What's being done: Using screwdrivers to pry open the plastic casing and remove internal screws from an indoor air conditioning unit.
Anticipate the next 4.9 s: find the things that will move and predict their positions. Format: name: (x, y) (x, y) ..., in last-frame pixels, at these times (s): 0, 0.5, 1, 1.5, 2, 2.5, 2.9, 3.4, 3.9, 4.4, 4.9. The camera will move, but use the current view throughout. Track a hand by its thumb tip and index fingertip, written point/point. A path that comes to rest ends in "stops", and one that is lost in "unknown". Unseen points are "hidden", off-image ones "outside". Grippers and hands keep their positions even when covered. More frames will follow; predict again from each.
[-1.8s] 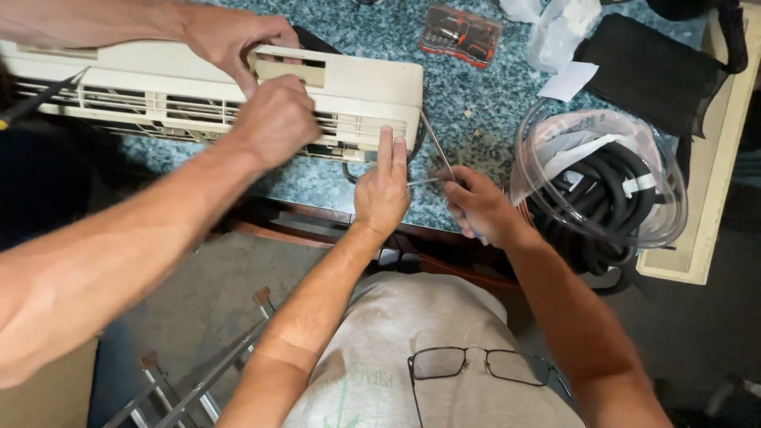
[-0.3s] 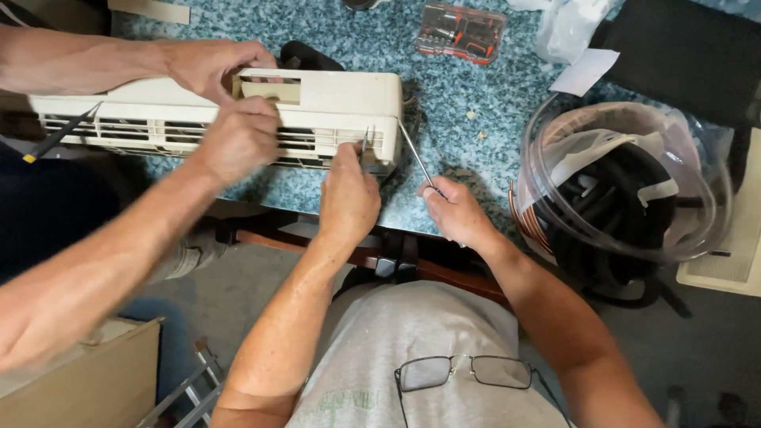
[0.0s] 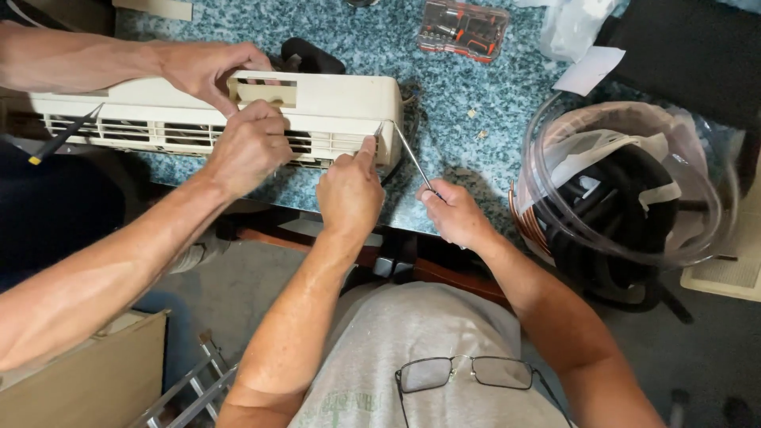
small screwdriver with clear handle: (371, 145) (370, 145) (364, 136) (359, 128) (363, 136) (365, 136) stops
left hand: (366, 164)/(370, 141) (366, 163)/(367, 139) (373, 150)/(368, 138) (361, 146)/(361, 141) (363, 155)/(363, 124) (355, 136)/(357, 132) (368, 156)/(367, 125) (361, 158)/(364, 125) (364, 159)/(366, 129) stops
right hand: (429, 196)/(420, 199) (430, 196)/(423, 201) (426, 194)/(421, 198) (426, 192)/(422, 199) (430, 190)/(426, 197) (429, 194)/(426, 200) (426, 192)/(423, 199) (426, 193)/(423, 203) (417, 198)/(410, 207) stops

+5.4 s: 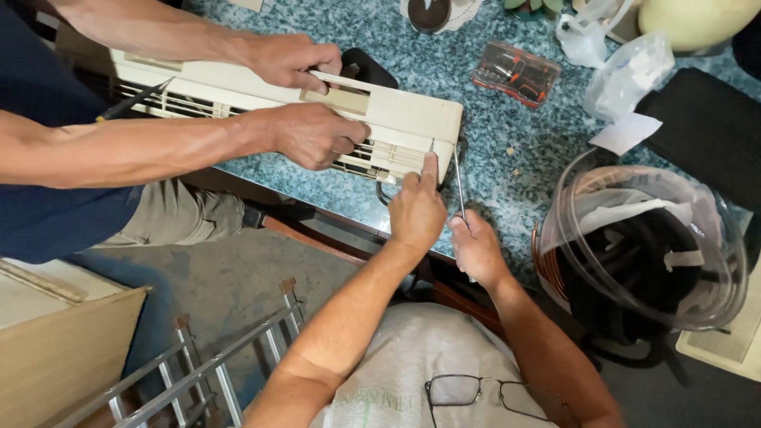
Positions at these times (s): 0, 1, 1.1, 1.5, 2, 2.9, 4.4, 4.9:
long flathead screwdriver with blue handle: (461, 208) (462, 205) (462, 204) (461, 207) (459, 206) (475, 202) (459, 186) (459, 193)
left hand: (433, 195)/(430, 156) (438, 192)/(431, 154) (437, 192)/(430, 153) (437, 193)/(429, 155) (434, 187)/(420, 175) (424, 179)/(427, 196) (436, 174)/(445, 195) (431, 174)/(441, 193)
right hand: (459, 220)/(447, 229) (462, 217)/(452, 229) (462, 218)/(451, 227) (458, 221)/(450, 225) (455, 220)/(448, 224) (478, 213)/(474, 219) (451, 205)/(462, 221) (451, 211)/(455, 212)

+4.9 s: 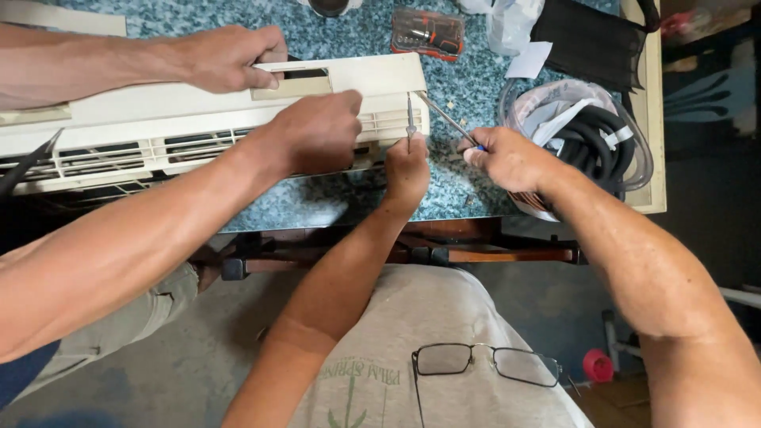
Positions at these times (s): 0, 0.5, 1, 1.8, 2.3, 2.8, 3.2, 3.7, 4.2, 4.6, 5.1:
small screwdriver with clear handle: (410, 124) (404, 125) (407, 125) (404, 119) (406, 115) (382, 122) (396, 119) (396, 121) (396, 123) (397, 123) (392, 129)
left hand: (415, 137)/(428, 153) (411, 139)/(421, 156) (414, 138)/(423, 157) (402, 124)/(421, 136) (408, 117)/(420, 129) (387, 132)/(394, 149) (396, 121)/(405, 147) (398, 121)/(403, 148) (400, 120)/(403, 147) (401, 122)/(406, 149) (415, 141)/(403, 151)
right hand: (469, 154)/(467, 156) (461, 162)/(463, 161) (469, 153)/(472, 159) (474, 139)/(479, 150) (480, 139)/(479, 144) (477, 142)/(475, 146) (468, 150)/(473, 152) (461, 155)/(467, 155) stops

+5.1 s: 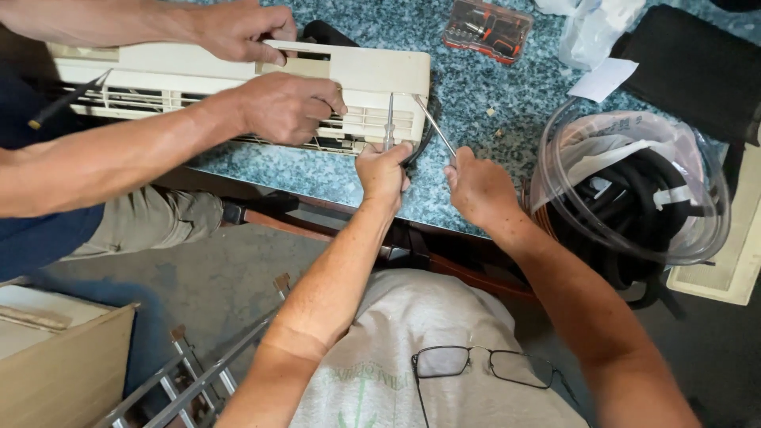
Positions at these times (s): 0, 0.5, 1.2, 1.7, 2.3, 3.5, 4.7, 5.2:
long flathead screwdriver with blue handle: (449, 150) (453, 150) (453, 152) (452, 152) (454, 154) (428, 175) (423, 179) (443, 173)
small screwdriver with clear handle: (389, 126) (391, 128) (391, 128) (390, 129) (390, 125) (395, 127) (401, 143) (399, 129)
left hand: (410, 144)/(397, 151) (407, 152)/(399, 153) (405, 152)/(399, 155) (405, 154)/(398, 156) (395, 133)/(397, 154) (404, 147)/(396, 135) (410, 150)/(407, 150) (414, 153)/(404, 139)
right hand: (451, 165)/(460, 173) (449, 169)/(459, 172) (449, 173)/(459, 169) (447, 175)/(456, 170) (455, 172)/(460, 161) (439, 209)/(441, 173) (420, 211)/(432, 171) (436, 210)/(450, 170)

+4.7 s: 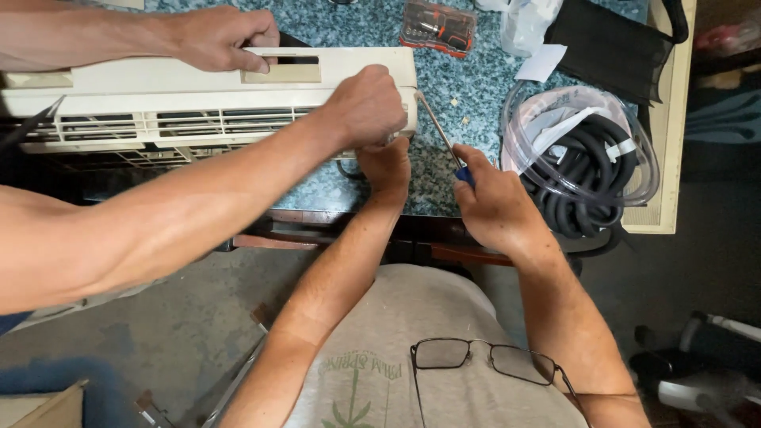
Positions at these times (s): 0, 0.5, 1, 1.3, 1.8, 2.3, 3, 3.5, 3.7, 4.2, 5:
long flathead screwdriver with blue handle: (452, 153) (469, 145) (463, 145) (451, 152) (410, 143) (412, 131) (409, 133) (408, 126) (411, 128) (403, 130) (403, 124)
small screwdriver with clear handle: (391, 136) (386, 124) (383, 120) (385, 122) (387, 122) (386, 120) (383, 119) (385, 115) (384, 110) (378, 115) (379, 139)
left hand: (402, 141)/(398, 141) (404, 144)/(390, 132) (401, 142)/(396, 144) (399, 142)/(390, 138) (410, 133)/(396, 138) (389, 116)/(390, 133) (383, 114)/(388, 129) (387, 121)/(394, 141) (387, 119)/(396, 144) (378, 111)/(384, 135) (382, 147)/(382, 173)
right hand: (460, 182)/(454, 146) (472, 179)/(471, 143) (470, 179)/(466, 141) (456, 183)/(451, 148) (425, 170)/(414, 142) (426, 150)/(411, 136) (425, 161)/(417, 132) (426, 158)/(418, 131) (422, 151)/(416, 126) (413, 154)/(409, 125) (416, 148)/(413, 119)

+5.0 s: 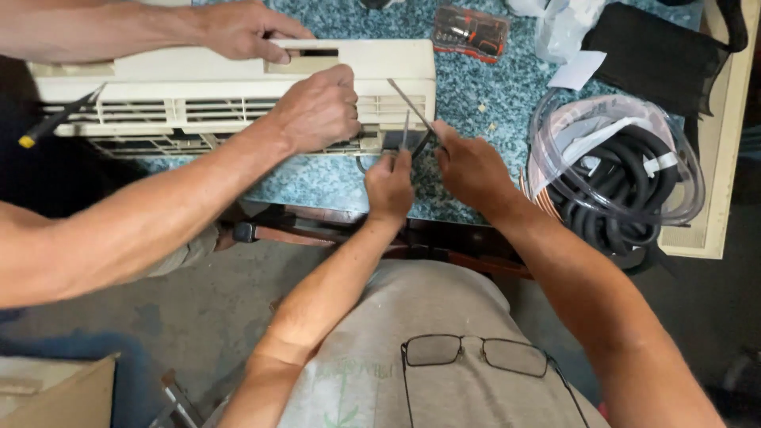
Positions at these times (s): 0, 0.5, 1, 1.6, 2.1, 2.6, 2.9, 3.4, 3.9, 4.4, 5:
small screwdriver with clear handle: (404, 141) (383, 133) (385, 116) (380, 115) (383, 119) (386, 120) (386, 118) (390, 117) (387, 114) stops
left hand: (407, 150)/(405, 176) (387, 150)/(393, 166) (384, 120)/(404, 135) (385, 124)/(392, 140) (390, 123)/(407, 144) (393, 123)/(412, 146) (393, 125)/(412, 147) (391, 121)/(412, 143) (389, 117)/(411, 140) stops
right hand: (440, 152)/(439, 123) (436, 161)/(435, 138) (439, 157)/(436, 136) (438, 160)/(432, 135) (440, 159)/(434, 138) (439, 161)/(436, 143) (441, 161)/(438, 144) (439, 157)/(441, 145) (441, 152)/(441, 140) (442, 160)/(442, 151) (431, 146)/(440, 149)

